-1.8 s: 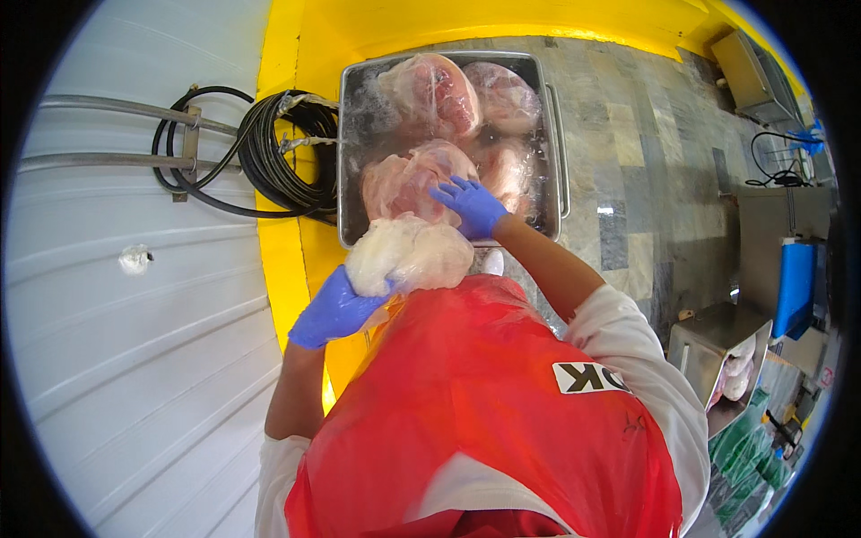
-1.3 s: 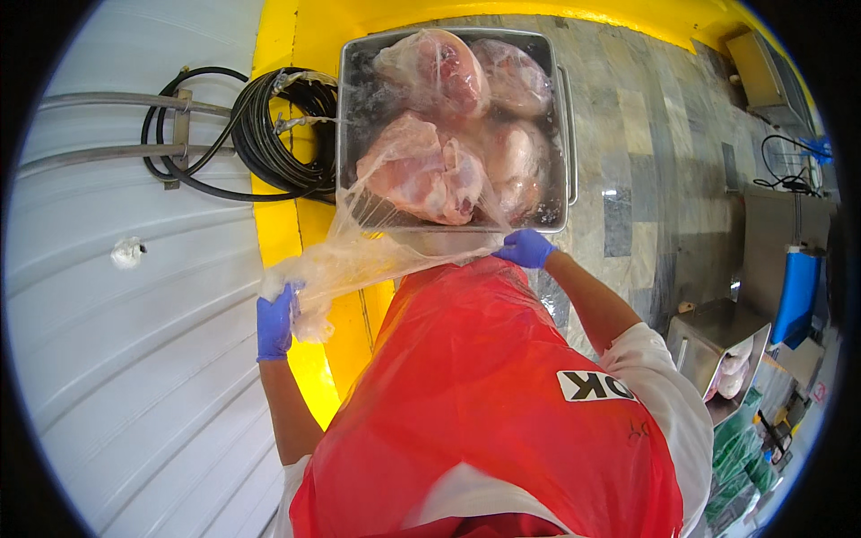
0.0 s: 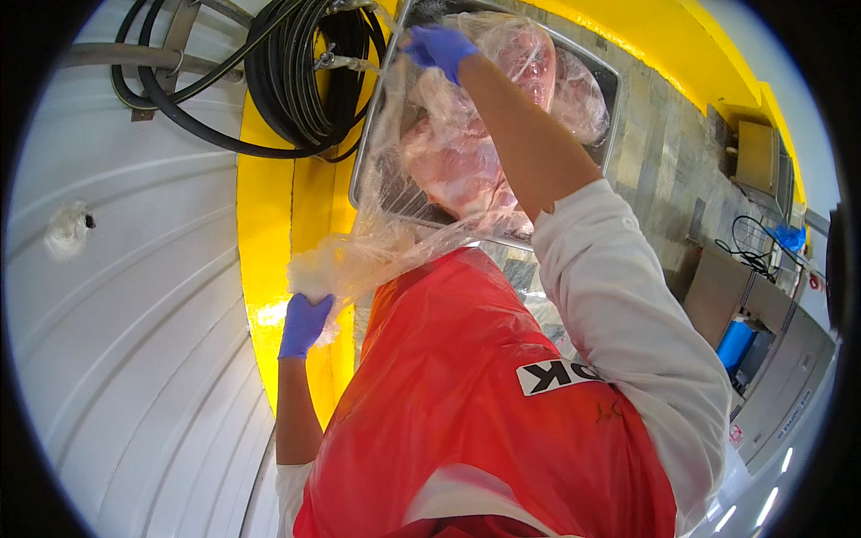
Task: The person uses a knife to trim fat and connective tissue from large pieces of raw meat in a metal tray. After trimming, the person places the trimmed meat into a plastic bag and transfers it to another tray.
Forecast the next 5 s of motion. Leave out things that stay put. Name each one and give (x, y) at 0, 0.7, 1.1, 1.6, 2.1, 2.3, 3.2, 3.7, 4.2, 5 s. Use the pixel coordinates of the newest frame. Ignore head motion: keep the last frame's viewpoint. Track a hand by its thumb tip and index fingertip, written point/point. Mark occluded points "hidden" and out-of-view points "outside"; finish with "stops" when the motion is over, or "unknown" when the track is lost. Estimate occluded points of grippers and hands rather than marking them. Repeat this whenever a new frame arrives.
large raw pork leg: (457, 164) (466, 153) (492, 169) (524, 169) (481, 160) (474, 160) (510, 140) (491, 154) stops
clear plastic meat wrapper: (366, 242) (410, 220) (463, 214) (440, 241) (386, 258) (408, 232) (473, 180) (477, 266) (417, 249) (723, 309)
left hand: (331, 299)/(318, 296) (409, 253)/(408, 223) (461, 236)/(466, 197) (410, 258)/(404, 221) (373, 299)/(369, 274) (419, 266)/(417, 245) (452, 188)/(453, 164) (457, 271)/(461, 228) (396, 266)/(387, 219) (733, 300)/(745, 273)
right hand: (420, 47)/(414, 48) (427, 218)/(426, 205) (470, 222)/(471, 202) (473, 266)/(462, 227) (458, 248)/(454, 220) (469, 245)/(463, 233) (495, 230)/(516, 187) (462, 237)/(476, 193) (472, 255)/(468, 244) (715, 350)/(754, 337)

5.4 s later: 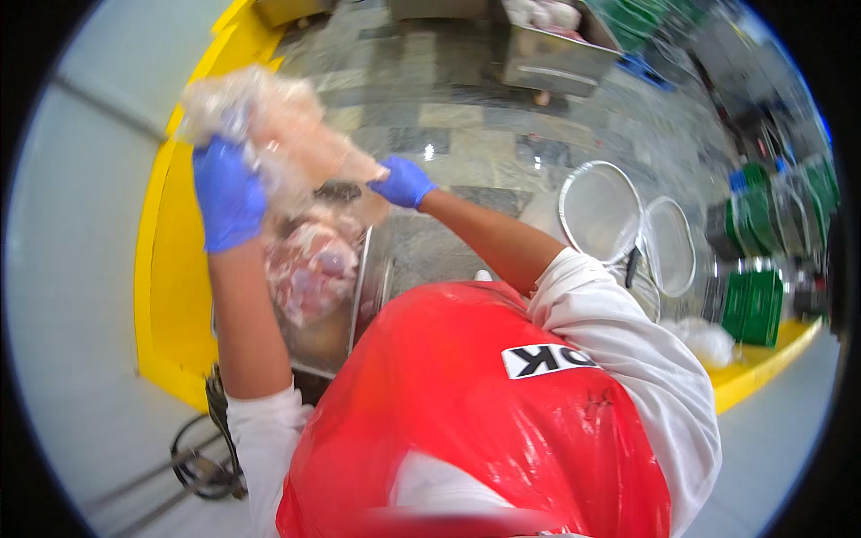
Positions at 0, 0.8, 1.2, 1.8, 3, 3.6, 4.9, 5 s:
large raw pork leg: (312, 269) (312, 269) (312, 269) (312, 269) (330, 275) (327, 277) (408, 154) (443, 99)
clear plastic meat wrapper: (276, 128) (631, 157) (637, 190) hidden hidden hidden hidden hidden
left hand: (241, 116)/(242, 98) (639, 150)/(621, 151) (671, 160)/(659, 144) (300, 352)/(306, 362) (311, 331)/(321, 324) (309, 330)/(313, 316) (327, 146)/(337, 149) (384, 39)/(389, 46)
right hand: (365, 182)/(376, 177) (638, 161)/(625, 145) (638, 195)/(628, 186) (580, 190)/(577, 189) (343, 225)/(349, 228) (307, 236)/(322, 226) (448, 118)/(443, 129) (509, 81)/(491, 89)

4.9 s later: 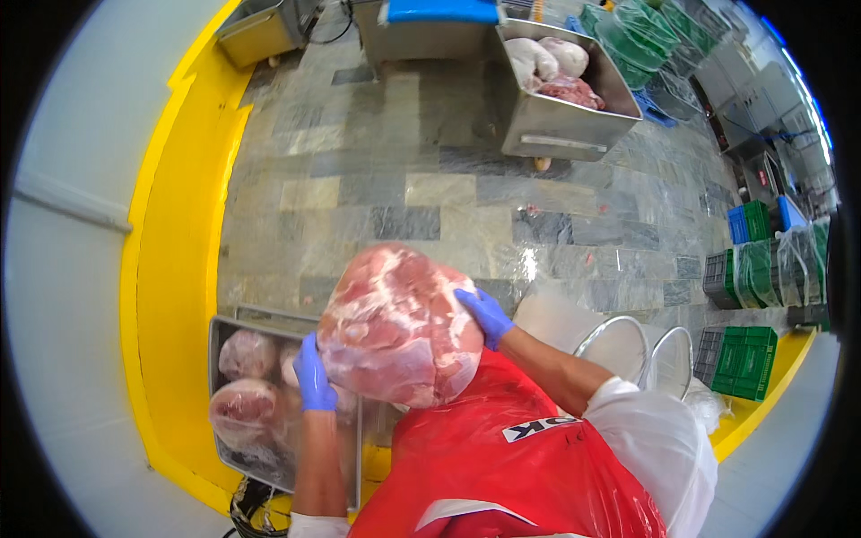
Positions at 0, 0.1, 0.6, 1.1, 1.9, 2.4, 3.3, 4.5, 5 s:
large raw pork leg: (401, 325) (442, 257) (601, 48) (549, 84) hidden hidden hidden hidden hidden
large raw pork leg: (246, 410) (246, 410) (246, 410) (246, 410) (246, 410) (246, 410) (255, 409) (264, 473) (267, 469)
clear plastic meat wrapper with label: (242, 417) (242, 417) (242, 417) (242, 417) (242, 417) (242, 417) (263, 420) (283, 477) (289, 482)
left hand: (307, 341)/(320, 341) (354, 223)/(363, 224) (548, 9)/outside (305, 365)/(282, 367) (383, 454)/(385, 454) (463, 489)/(472, 485) (579, 483)/(587, 478) (400, 506)/(401, 502) (351, 442)/(365, 436)
right hand: (449, 295)/(441, 293) (529, 242)/(503, 242) (631, 77)/(620, 71) (539, 251)/(540, 258) (490, 228)/(493, 229) (414, 290)/(418, 283) (320, 405)/(323, 401) (330, 425)/(339, 425) (370, 462)/(376, 454)

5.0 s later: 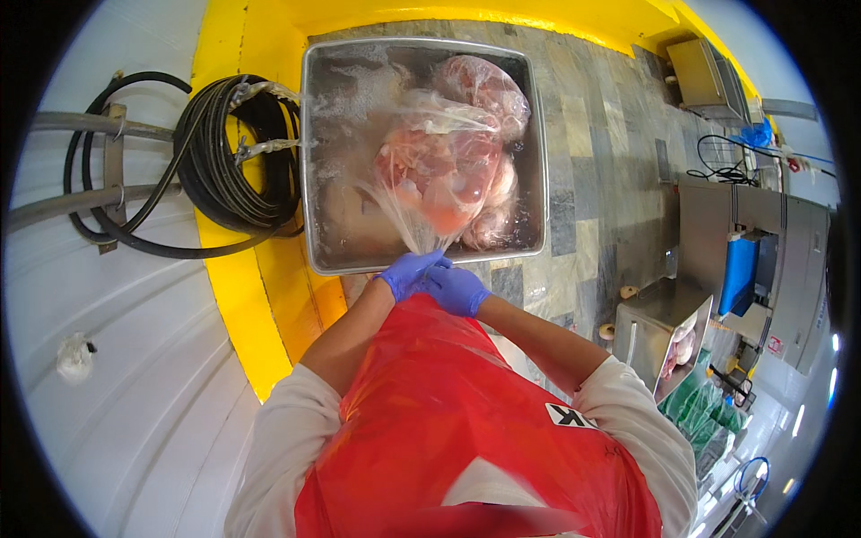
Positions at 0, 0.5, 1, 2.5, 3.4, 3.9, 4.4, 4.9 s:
large raw pork leg: (441, 168) (433, 176) (448, 184) (434, 200) (453, 197) (430, 191) (440, 179) (490, 182)
clear plastic meat wrapper with label: (430, 208) (407, 204) (418, 166) (441, 167) (485, 146) (422, 153) (403, 152) (494, 157)
left hand: (435, 250)/(444, 264) (395, 285)/(392, 291) (353, 279)/(347, 285) (366, 182)/(372, 170) (398, 201)/(409, 200) (348, 172)/(368, 175) (360, 118)/(382, 120) (433, 123)/(438, 131)
right hand: (427, 285)/(433, 287) (453, 148)/(466, 124) (509, 126)/(513, 125) (471, 187)/(469, 193) (516, 108)/(516, 109) (462, 168)/(473, 150) (370, 218)/(377, 225) (491, 240)/(493, 250)

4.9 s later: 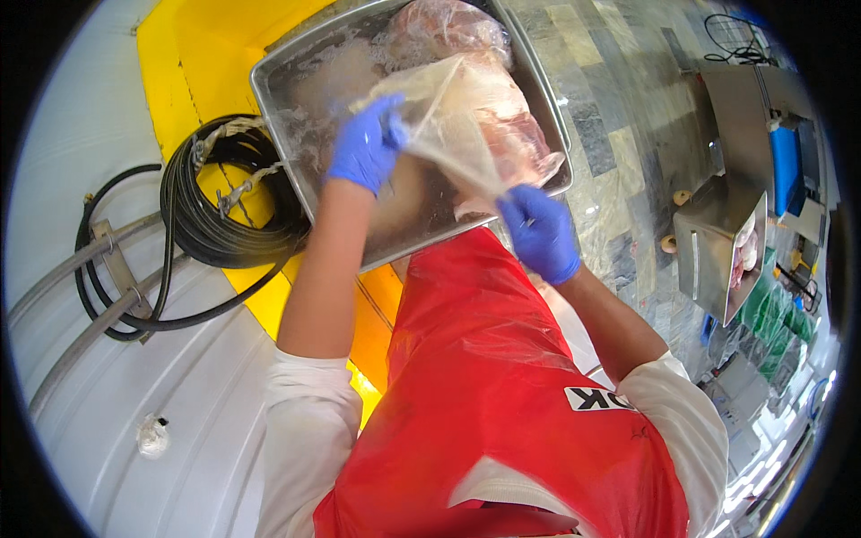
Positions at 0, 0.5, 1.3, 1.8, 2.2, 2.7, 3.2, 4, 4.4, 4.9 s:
large raw pork leg: (484, 132) (512, 132) (491, 133) (455, 143) (467, 166) (535, 159) (542, 138) (488, 133) (469, 157) (469, 157)
clear plastic meat wrapper with label: (437, 128) (444, 175) (398, 196) (357, 256) (345, 265) (414, 247) (503, 192) (369, 270) (347, 263) (369, 267)
left hand: (391, 95)/(404, 99) (434, 162)/(436, 163) (359, 241)/(364, 242) (309, 334)/(313, 323) (297, 355)/(299, 336) (390, 358)/(396, 327) (523, 219)/(514, 196) (285, 307)/(285, 305) (223, 379)/(223, 386) (253, 343)/(256, 347)
right hand: (496, 204)/(502, 213) (449, 266)/(446, 253) (532, 161)/(548, 145) (419, 184)/(418, 166) (416, 273)/(399, 234) (468, 191)/(461, 183) (521, 219)/(517, 206) (476, 207)/(473, 183) (488, 180)/(490, 168) (509, 253)/(515, 250)

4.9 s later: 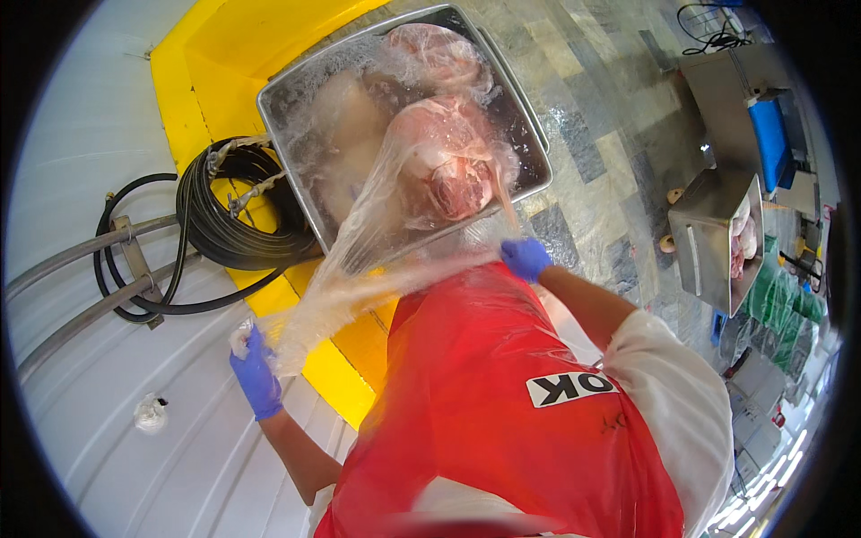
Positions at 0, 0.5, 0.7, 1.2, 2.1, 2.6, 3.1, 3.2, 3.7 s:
large raw pork leg: (448, 157) (436, 158) (441, 156) (451, 156) (427, 167) (452, 130) (484, 129) (487, 132) (474, 144)
clear plastic meat wrapper with label: (363, 262) (360, 249) (377, 218) (403, 192) (390, 243) (387, 173) (393, 228) (404, 223) (486, 238)
left hand: (254, 328)/(257, 332) (277, 332)/(279, 328) (316, 305)/(314, 294) (406, 184)/(400, 181) (365, 260)/(362, 260) (325, 104)/(321, 113) (262, 220)/(260, 228) (324, 226)/(321, 227) (466, 211)/(473, 210)
right hand: (498, 252)/(505, 249) (463, 145)/(465, 134) (425, 77)/(420, 70) (498, 201)/(517, 180) (495, 209)/(494, 214) (526, 185)/(521, 191) (512, 239)/(499, 244) (496, 246)/(483, 251) (450, 304)/(437, 300)

